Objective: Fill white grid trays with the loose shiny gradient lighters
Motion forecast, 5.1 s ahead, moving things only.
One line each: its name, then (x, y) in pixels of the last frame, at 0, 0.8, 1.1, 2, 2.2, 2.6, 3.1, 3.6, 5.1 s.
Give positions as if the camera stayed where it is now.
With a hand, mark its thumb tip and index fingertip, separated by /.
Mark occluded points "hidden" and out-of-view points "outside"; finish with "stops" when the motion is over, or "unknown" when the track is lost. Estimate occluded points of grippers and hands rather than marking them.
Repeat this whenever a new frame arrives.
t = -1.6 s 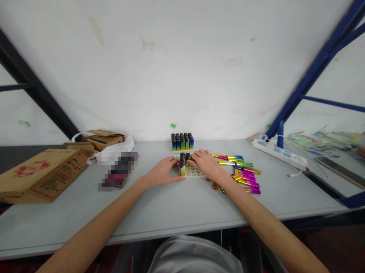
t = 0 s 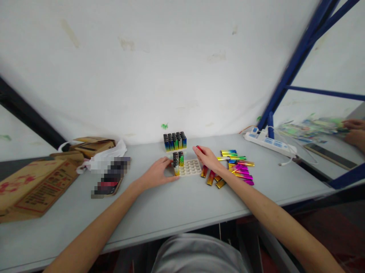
red-gold lighter: (199, 149) (197, 156) (197, 155) (183, 161) stops
gold lighter: (223, 159) (223, 159) (223, 159) (223, 159) (223, 159) (223, 159) (206, 148) (200, 155) (194, 154)
right hand: (193, 147)/(198, 156) (191, 156)/(199, 162) (190, 155)/(197, 161) (181, 165)/(184, 164) (181, 165)/(188, 164) (217, 155)/(215, 153) (207, 145)/(203, 147) (197, 146)/(198, 155) (193, 146)/(188, 151)

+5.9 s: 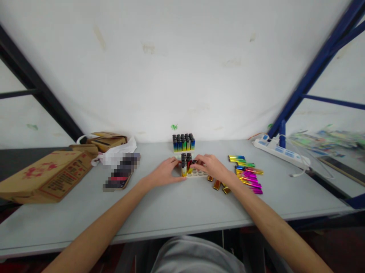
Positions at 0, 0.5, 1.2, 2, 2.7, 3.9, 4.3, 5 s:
pink-gold lighter: (210, 178) (210, 178) (212, 162) (206, 149) (207, 156) (190, 164) (188, 169) (188, 169)
blue-gold lighter: (237, 158) (237, 158) (237, 158) (237, 158) (237, 158) (237, 158) (237, 158) (229, 157)
right hand: (189, 166)/(194, 165) (210, 160)/(212, 162) (213, 163)/(214, 162) (204, 149)/(203, 152) (200, 155)/(206, 162) (190, 168)/(194, 170) (191, 170)/(197, 171) (231, 158)/(229, 156)

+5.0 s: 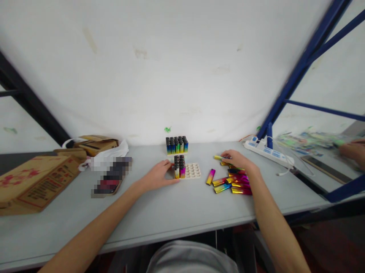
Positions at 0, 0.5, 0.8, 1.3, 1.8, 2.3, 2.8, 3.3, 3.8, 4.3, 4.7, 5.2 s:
blue-gold lighter: (222, 159) (202, 156) (198, 162) (199, 161) (195, 158) (188, 162) stops
green-gold lighter: hidden hidden (228, 164) (228, 164) (228, 164) (228, 164) (227, 162) (225, 160) (204, 154) (203, 153) (201, 158) (197, 158)
right hand: (224, 160)/(222, 158) (202, 153)/(202, 151) (198, 155)/(194, 158) (191, 159)/(198, 168) (190, 159)/(190, 164) (187, 162)/(193, 167) (202, 156)/(198, 157) (224, 163)/(223, 161) (200, 152)/(203, 155) (197, 151)/(200, 159) (195, 157)/(201, 164) (192, 157)/(194, 163)

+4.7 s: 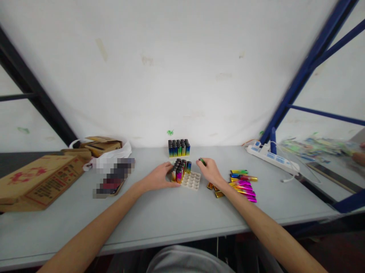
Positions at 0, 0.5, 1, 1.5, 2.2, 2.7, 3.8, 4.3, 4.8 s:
green-gold lighter: (203, 162) (199, 160) (190, 167) stops
pink-gold lighter: hidden hidden hidden hidden hidden hidden (205, 154) (204, 163) (199, 160)
blue-gold lighter: (224, 193) (224, 193) (224, 193) (224, 193) (224, 193) (216, 191) (212, 193) stops
pink-gold lighter: (210, 186) (210, 186) (210, 186) (210, 186) (210, 186) (204, 176) stops
red-gold lighter: (221, 186) (221, 186) (221, 186) (221, 186) (221, 186) (209, 176) stops
right hand: (197, 160)/(203, 168) (194, 160)/(196, 166) (187, 167)/(194, 173) (184, 171)/(192, 172) (233, 180)/(229, 164) (218, 177)/(216, 167) (205, 147)/(202, 153) (197, 161)/(204, 169) (195, 161)/(198, 167)

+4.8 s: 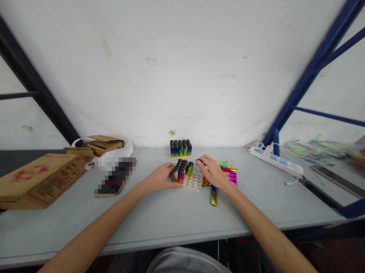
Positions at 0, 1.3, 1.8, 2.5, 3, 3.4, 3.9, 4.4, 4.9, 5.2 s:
pink-gold lighter: (201, 162) (189, 173) (189, 173) (189, 173) (189, 173) (189, 173) hidden hidden hidden hidden
blue-gold lighter: (214, 195) (214, 193) (219, 180) (207, 163) (208, 163) (201, 165) (189, 172) stops
green-gold lighter: (223, 164) (223, 164) (223, 164) (223, 164) (223, 164) (223, 164) (223, 164) (223, 164) (217, 162) (215, 150)
right hand: (197, 162)/(200, 168) (210, 193)/(213, 181) (219, 184)/(215, 180) (200, 159)/(207, 168) (201, 160)/(206, 168) (195, 164)/(201, 172) (185, 179)/(192, 180) (225, 159)/(224, 159) (220, 165)/(219, 164) (218, 154)/(217, 151)

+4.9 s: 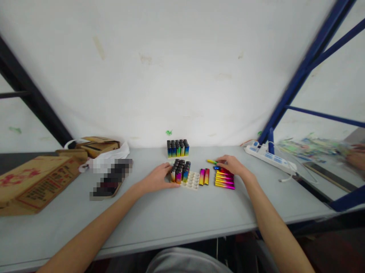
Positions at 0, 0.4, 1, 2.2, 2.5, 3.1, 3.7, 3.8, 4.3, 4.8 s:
green-gold lighter: (214, 162) (212, 150) (203, 160) (194, 173) (188, 179) (186, 176) stops
blue-gold lighter: (220, 168) (220, 168) (220, 168) (220, 168) (220, 168) (220, 168) (219, 165) (219, 165) (220, 156) (209, 160)
right hand: (217, 164)/(216, 163) (215, 153)/(215, 150) (197, 159)/(202, 168) (193, 167)/(198, 175) (185, 176)/(193, 182) (185, 182)/(188, 179) (203, 164)/(204, 169) (213, 160)/(213, 161) (217, 158)/(215, 155) (207, 156)/(205, 160)

